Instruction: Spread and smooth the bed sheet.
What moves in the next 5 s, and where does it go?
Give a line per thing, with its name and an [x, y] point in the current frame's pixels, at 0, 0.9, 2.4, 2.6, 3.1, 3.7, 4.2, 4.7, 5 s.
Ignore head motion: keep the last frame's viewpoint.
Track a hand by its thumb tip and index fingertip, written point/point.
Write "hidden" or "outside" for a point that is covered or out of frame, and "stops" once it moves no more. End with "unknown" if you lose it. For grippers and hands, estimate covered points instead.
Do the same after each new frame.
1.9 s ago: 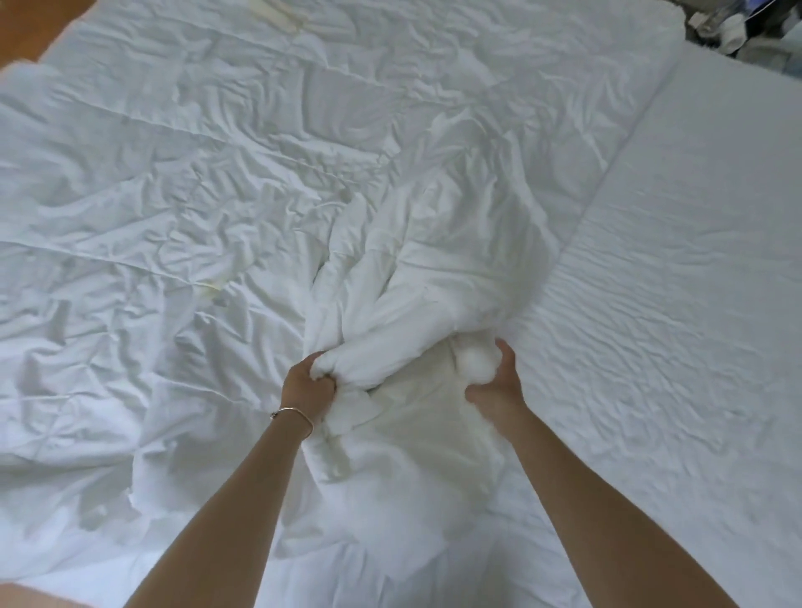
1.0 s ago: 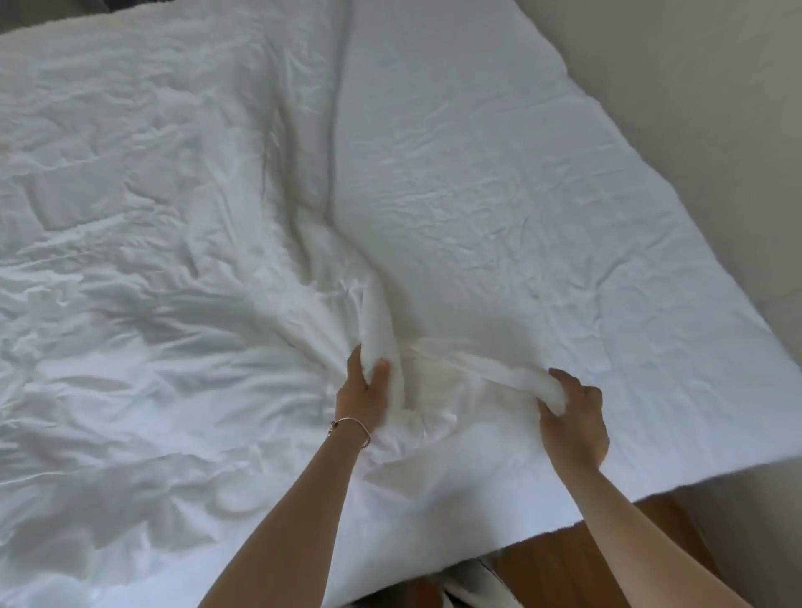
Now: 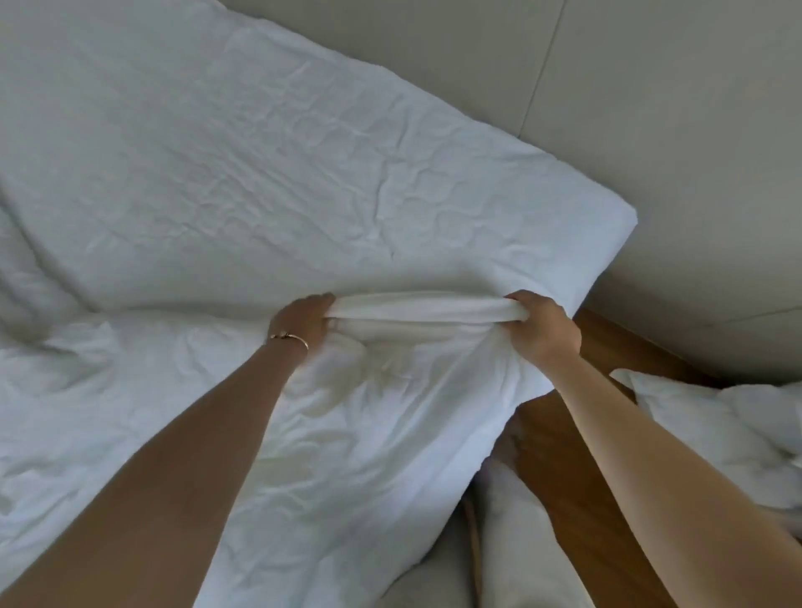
white quilted duvet: [301, 439] [498, 240] [330, 274] [273, 277] [156, 328] outside outside outside outside
left hand: [331, 316]/[331, 300] [483, 152]/[493, 138] [476, 266]/[454, 227] [457, 317]/[424, 251] [377, 353]/[343, 301] [167, 140]/[156, 131] [139, 171]/[127, 166] [112, 104]/[75, 103] [201, 135]/[166, 117]
right hand: [510, 315]/[501, 298] [653, 219]/[652, 228] [492, 281]/[482, 255] [484, 287]/[486, 252] [406, 297]/[419, 280] [221, 117]/[227, 115] [189, 179]/[210, 189] [154, 110]/[168, 110] [250, 58]/[255, 47]

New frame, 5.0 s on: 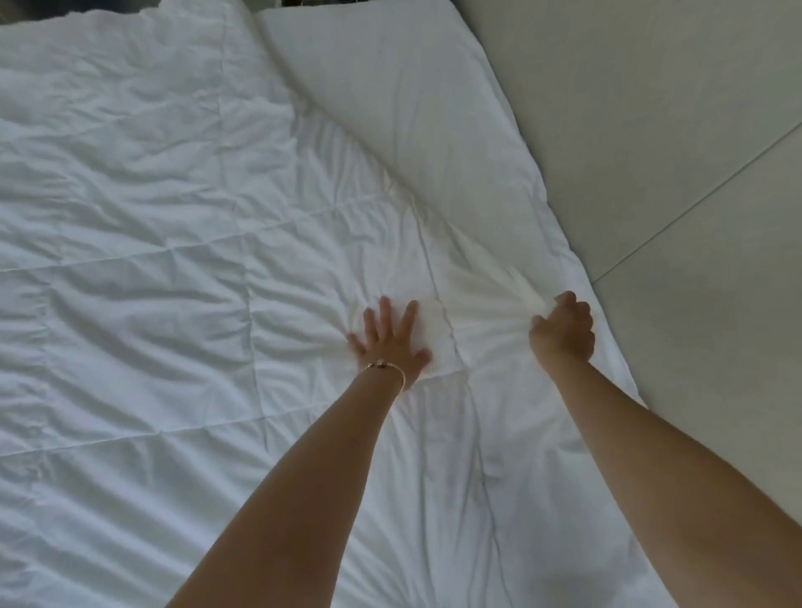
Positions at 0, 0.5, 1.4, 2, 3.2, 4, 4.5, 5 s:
white quilted duvet: [226, 288] outside outside outside outside outside outside outside
left hand: [425, 348]/[409, 301] outside/[321, 557] outside outside outside outside outside outside
right hand: [542, 318]/[557, 309] outside/[495, 578] outside outside outside outside outside outside

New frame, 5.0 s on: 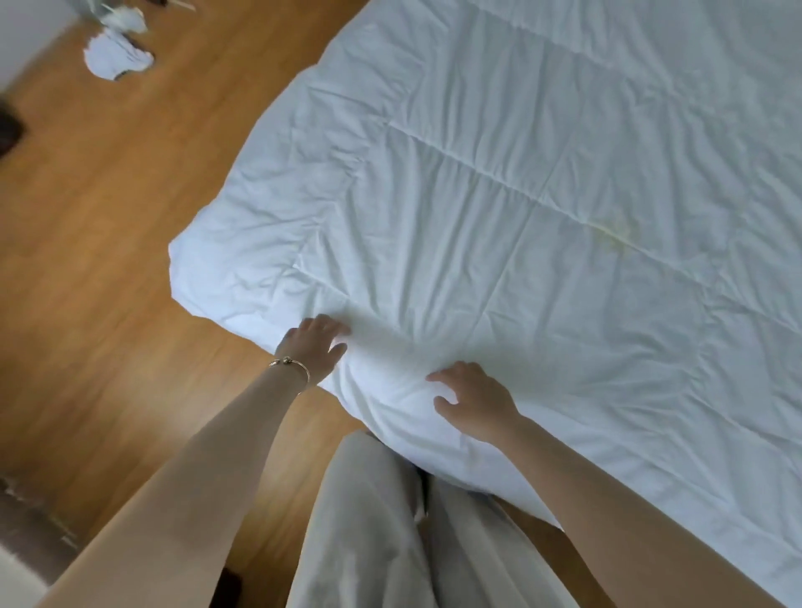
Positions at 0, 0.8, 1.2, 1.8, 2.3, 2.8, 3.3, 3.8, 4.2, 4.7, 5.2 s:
white quilted duvet: [551, 226] [359, 128] [375, 91] [670, 178] stops
left hand: [341, 344]/[347, 329] [226, 231]/[228, 192] [199, 215]/[210, 199] outside outside outside outside outside outside outside outside
right hand: [436, 397]/[427, 376] [238, 252]/[247, 190] [234, 210]/[248, 173] outside outside outside outside outside outside outside outside

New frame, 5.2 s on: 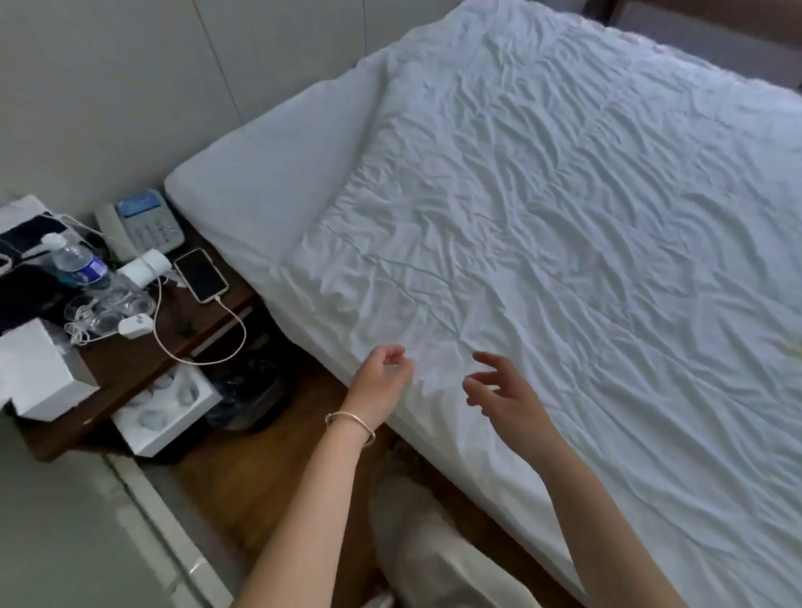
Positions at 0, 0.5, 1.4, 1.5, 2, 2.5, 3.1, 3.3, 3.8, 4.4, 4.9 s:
white quilted duvet: [589, 251] [589, 251] [459, 170] [464, 173] [426, 124] [360, 134] [314, 124] [319, 132] [290, 130] [274, 140] [281, 146]
left hand: [410, 357]/[405, 347] [334, 220]/[333, 217] [391, 199]/[376, 196] [409, 211]/[383, 200] [312, 160]/[325, 124] [272, 189]/[266, 185] [219, 158]/[224, 155] [247, 168]/[241, 185] [189, 139]/[189, 126] [193, 140]/[184, 137] [190, 157]/[183, 150]
right hand: [465, 381]/[469, 355] [374, 225]/[379, 213] [407, 207]/[426, 178] [407, 212]/[427, 177] [364, 204]/[381, 185] [272, 153]/[277, 143] [260, 152]/[260, 130] [263, 176]/[276, 174] [250, 141]/[258, 123] [246, 122]/[241, 120] [245, 151]/[246, 138]

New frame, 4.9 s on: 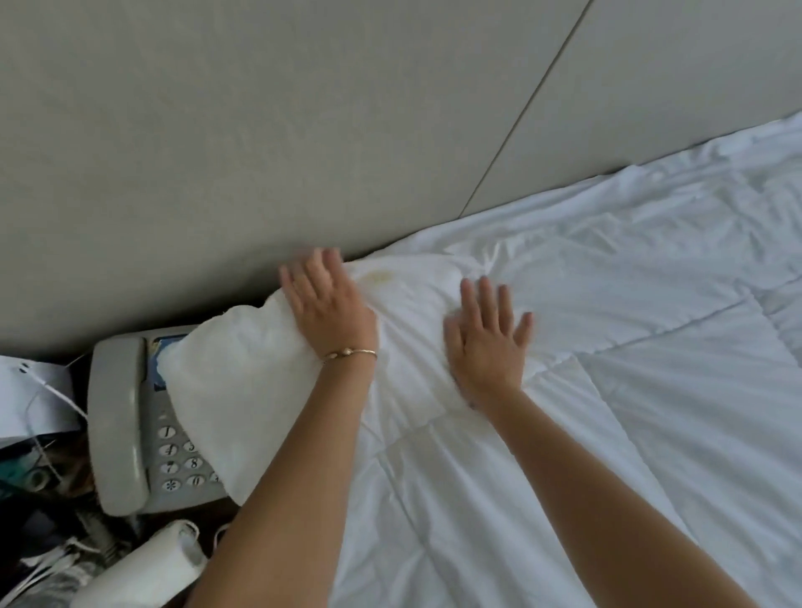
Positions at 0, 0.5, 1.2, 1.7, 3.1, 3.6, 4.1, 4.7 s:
white quilted duvet: [551, 389] [597, 407] outside outside outside hidden hidden hidden
left hand: [341, 290]/[334, 268] [428, 350]/[419, 307] outside/[582, 582] outside outside outside unknown
right hand: [454, 320]/[467, 281] [567, 421]/[585, 385] outside outside outside outside unknown

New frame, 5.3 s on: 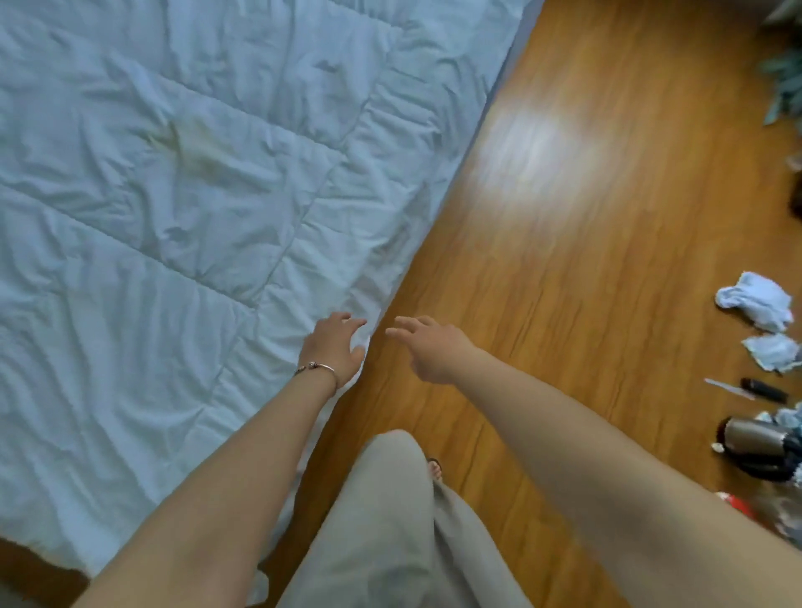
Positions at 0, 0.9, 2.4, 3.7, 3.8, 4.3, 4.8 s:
white quilted duvet: [200, 213] [275, 174] [242, 170] [305, 21] outside outside outside
left hand: [362, 340]/[362, 314] [409, 289]/[377, 257] [383, 286]/[374, 267] [453, 118]/[465, 109] [473, 85]/[488, 87] outside outside
right hand: [418, 357]/[386, 323] [422, 205]/[413, 213] [433, 214]/[408, 218] [487, 80]/[464, 95] [497, 61]/[487, 72] outside outside

